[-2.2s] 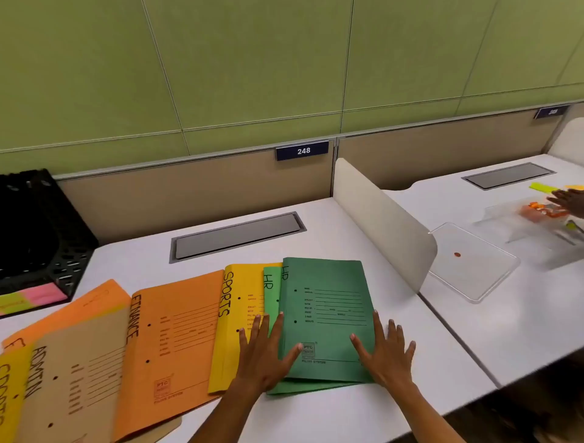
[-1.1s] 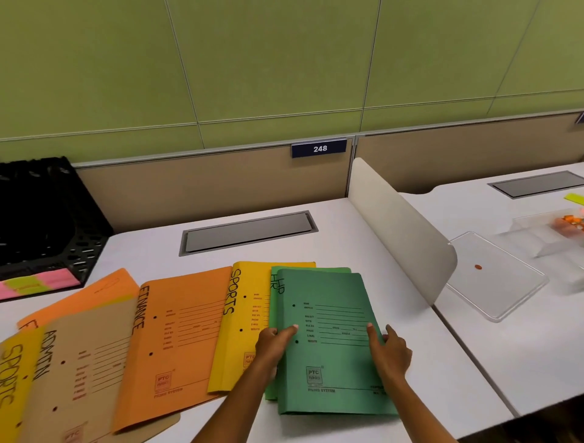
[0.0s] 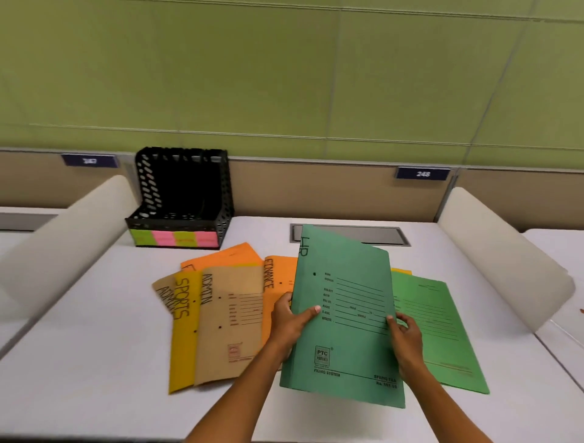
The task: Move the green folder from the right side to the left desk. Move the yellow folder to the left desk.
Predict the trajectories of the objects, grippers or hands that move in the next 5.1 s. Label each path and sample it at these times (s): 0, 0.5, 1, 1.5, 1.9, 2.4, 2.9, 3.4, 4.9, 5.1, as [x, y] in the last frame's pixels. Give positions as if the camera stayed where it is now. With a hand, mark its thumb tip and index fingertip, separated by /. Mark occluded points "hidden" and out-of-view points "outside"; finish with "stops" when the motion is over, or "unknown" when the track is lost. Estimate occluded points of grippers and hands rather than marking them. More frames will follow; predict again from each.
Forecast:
dark green HR folder: [345, 315] [225, 333] [146, 334] [103, 327] [92, 338] [89, 347] [86, 343] stops
yellow SPORTS folder: [184, 329] [184, 329] [184, 329] [184, 329] [184, 329] [184, 329] [184, 329] [224, 320] [301, 306] [301, 306]
orange FINANCE folder: [224, 257] [224, 257] [224, 257] [224, 257] [224, 257] [224, 257] [224, 257] [267, 258] [319, 250] [319, 250]
brown ADMIN folder: [164, 290] [164, 290] [164, 290] [164, 290] [164, 290] [164, 290] [164, 290] [206, 274] [278, 273] [278, 273]
left hand: [320, 309]/[307, 297] [186, 333]/[177, 325] [103, 333]/[92, 336] [61, 322]/[49, 328] [48, 332]/[38, 336] [54, 338]/[38, 325] [98, 317]/[85, 297] [138, 309]/[126, 291] [205, 357]/[191, 326] [217, 378]/[202, 343]
right hand: [388, 317]/[394, 314] [272, 320]/[279, 316] [186, 312]/[199, 308] [135, 307]/[149, 301] [120, 322]/[131, 318] [122, 331]/[129, 328] [160, 307]/[164, 289] [208, 294]/[212, 278] [270, 348]/[294, 320] [282, 370]/[308, 337]

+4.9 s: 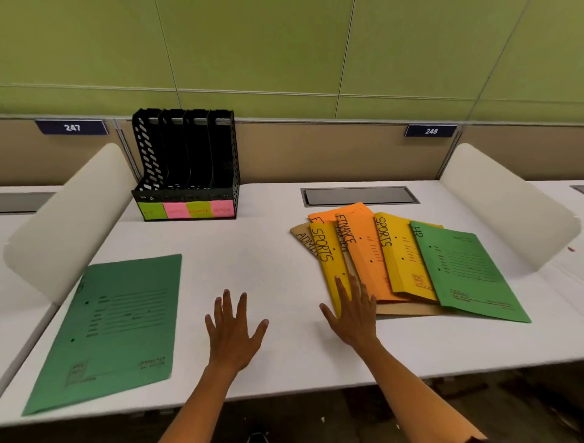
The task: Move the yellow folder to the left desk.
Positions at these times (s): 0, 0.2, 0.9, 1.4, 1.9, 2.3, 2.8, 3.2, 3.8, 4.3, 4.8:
light green HR folder: [464, 269] [464, 269] [464, 269] [464, 269] [464, 269] [460, 277] [454, 270] [419, 270] [299, 295] [197, 296] [158, 303]
left hand: [265, 319]/[242, 292] [285, 336]/[259, 307] [391, 336]/[364, 301] [462, 298]/[434, 271] [462, 288]/[439, 269] [466, 279]/[445, 269] [463, 277]/[445, 267] [418, 285]/[401, 270] [275, 327]/[264, 311] [152, 328]/[141, 316] [97, 318]/[97, 320]
right hand: [323, 305]/[340, 277] [341, 323]/[360, 291] [446, 330]/[467, 305] [500, 305]/[518, 288] [500, 293]/[513, 281] [501, 283]/[511, 284] [498, 286]/[495, 291] [467, 282]/[469, 286] [342, 297]/[350, 299] [231, 290]/[242, 295] [180, 293]/[194, 298]

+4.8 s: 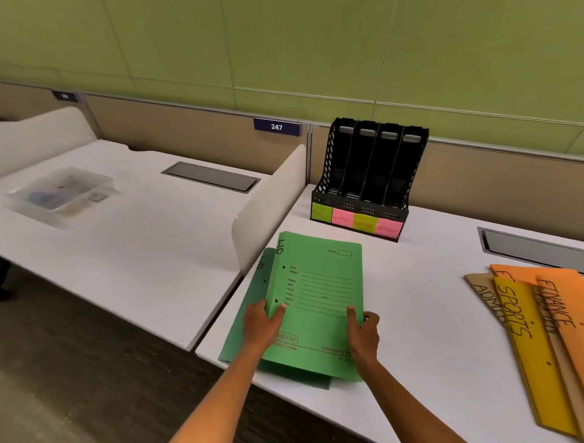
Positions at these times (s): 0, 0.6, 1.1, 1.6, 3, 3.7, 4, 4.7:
light green HR folder: [316, 303] [292, 310] [290, 309] [282, 308] stops
left hand: [285, 304]/[281, 304] [260, 319]/[249, 305] [260, 313]/[256, 299] [271, 311]/[258, 279] outside outside outside outside
right hand: [351, 308]/[360, 317] [317, 316]/[331, 323] [311, 314]/[316, 321] [323, 336]/[355, 329] outside outside outside outside

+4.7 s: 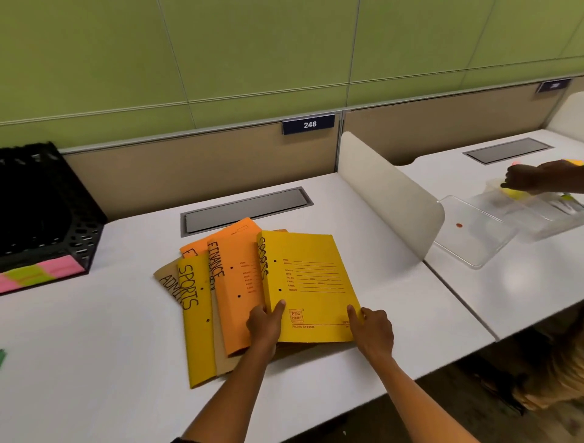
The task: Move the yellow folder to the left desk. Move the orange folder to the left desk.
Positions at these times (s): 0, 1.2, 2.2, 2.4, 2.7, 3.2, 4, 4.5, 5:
yellow SPORTS folder: [308, 286] [194, 324] [89, 400] [88, 402] [76, 378] stops
orange FINANCE folder: [239, 288] [239, 288] [239, 288] [239, 288] [239, 288] [239, 288] [239, 288] [294, 265] [307, 250]
brown ADMIN folder: [222, 352] [222, 352] [222, 352] [222, 352] [222, 352] [222, 352] [222, 352] [308, 317] [319, 300]
yellow SPORTS folder: [198, 315] [198, 315] [198, 315] [198, 315] [198, 315] [198, 315] [198, 315] [239, 276] [255, 261]
orange FINANCE folder: [219, 237] [219, 237] [219, 237] [219, 237] [219, 237] [219, 237] [219, 237] [237, 225] [244, 219]
brown ADMIN folder: [169, 279] [169, 279] [169, 279] [169, 279] [169, 279] [169, 279] [169, 279] [202, 275] [224, 270]
left hand: [281, 300]/[277, 308] [94, 388]/[97, 392] outside outside outside [98, 408]/[81, 383] [226, 312]/[195, 305] [266, 286]/[235, 284] [267, 269]/[255, 287]
right hand: [351, 306]/[361, 315] [218, 357]/[219, 358] [77, 439]/[107, 410] outside/[100, 416] outside/[114, 404] [181, 381]/[207, 353] [299, 293]/[323, 278] [330, 274]/[346, 264] [340, 266]/[354, 260]

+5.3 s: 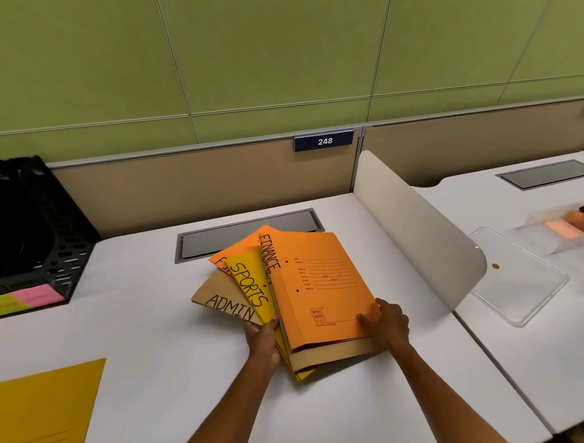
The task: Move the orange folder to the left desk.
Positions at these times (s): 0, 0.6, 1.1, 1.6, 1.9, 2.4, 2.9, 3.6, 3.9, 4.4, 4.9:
orange FINANCE folder: [319, 287] [338, 271] [336, 254] [334, 255] [337, 265] [337, 285] [318, 306] [237, 373] [210, 406] [187, 432] [171, 412]
brown ADMIN folder: [333, 352] [338, 337] [327, 304] [336, 267] stops
yellow SPORTS folder: [257, 292] [279, 265] [285, 243] stops
orange FINANCE folder: [245, 243] [279, 215] [294, 208] [310, 207] stops
brown ADMIN folder: [222, 297] [248, 253] [260, 234] stops
left hand: [281, 321]/[255, 320] [290, 290]/[273, 279] [283, 250]/[278, 255] [302, 254]/[289, 246] [310, 264]/[293, 256] [304, 292]/[294, 284] [273, 324]/[266, 314] [163, 435]/[164, 420] outside outside outside
right hand: [355, 312]/[374, 305] [362, 297]/[384, 291] [361, 282]/[375, 276] [360, 280]/[375, 273] [376, 277]/[388, 277] [380, 300]/[375, 308] [356, 333]/[358, 331] [278, 399]/[286, 386] [246, 437]/[257, 415] outside outside/[262, 442]

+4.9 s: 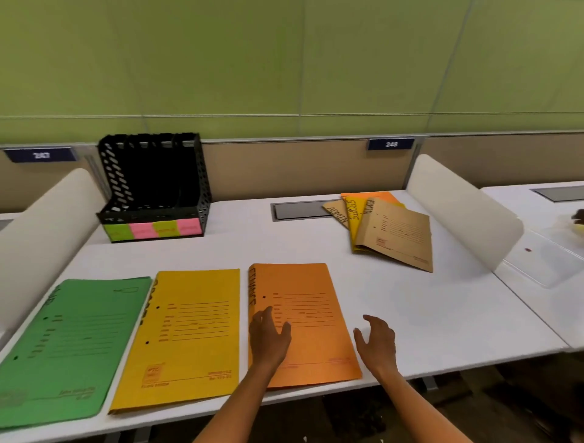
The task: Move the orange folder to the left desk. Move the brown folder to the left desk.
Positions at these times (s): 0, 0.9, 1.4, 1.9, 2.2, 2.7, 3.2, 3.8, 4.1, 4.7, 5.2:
brown ADMIN folder: [397, 234] [397, 234] [398, 232] [396, 235] [397, 237] [401, 236] [414, 271] [407, 309] [407, 313] stops
left hand: [287, 320]/[269, 306] [381, 262]/[369, 255] [381, 245]/[368, 234] [381, 239]/[365, 238] [385, 239]/[376, 246] [396, 240]/[396, 243] [412, 282]/[409, 286] [405, 334]/[398, 341] [403, 342]/[388, 341] [392, 300]/[381, 296] [385, 257]/[375, 254]
right hand: [355, 329]/[364, 317] [429, 273]/[438, 266] [427, 258]/[433, 253] [429, 252]/[435, 248] [434, 247]/[437, 247] [435, 250]/[437, 249] [449, 282]/[449, 283] [457, 316]/[454, 312] [455, 325]/[456, 311] [454, 297]/[458, 286] [433, 262]/[438, 255]

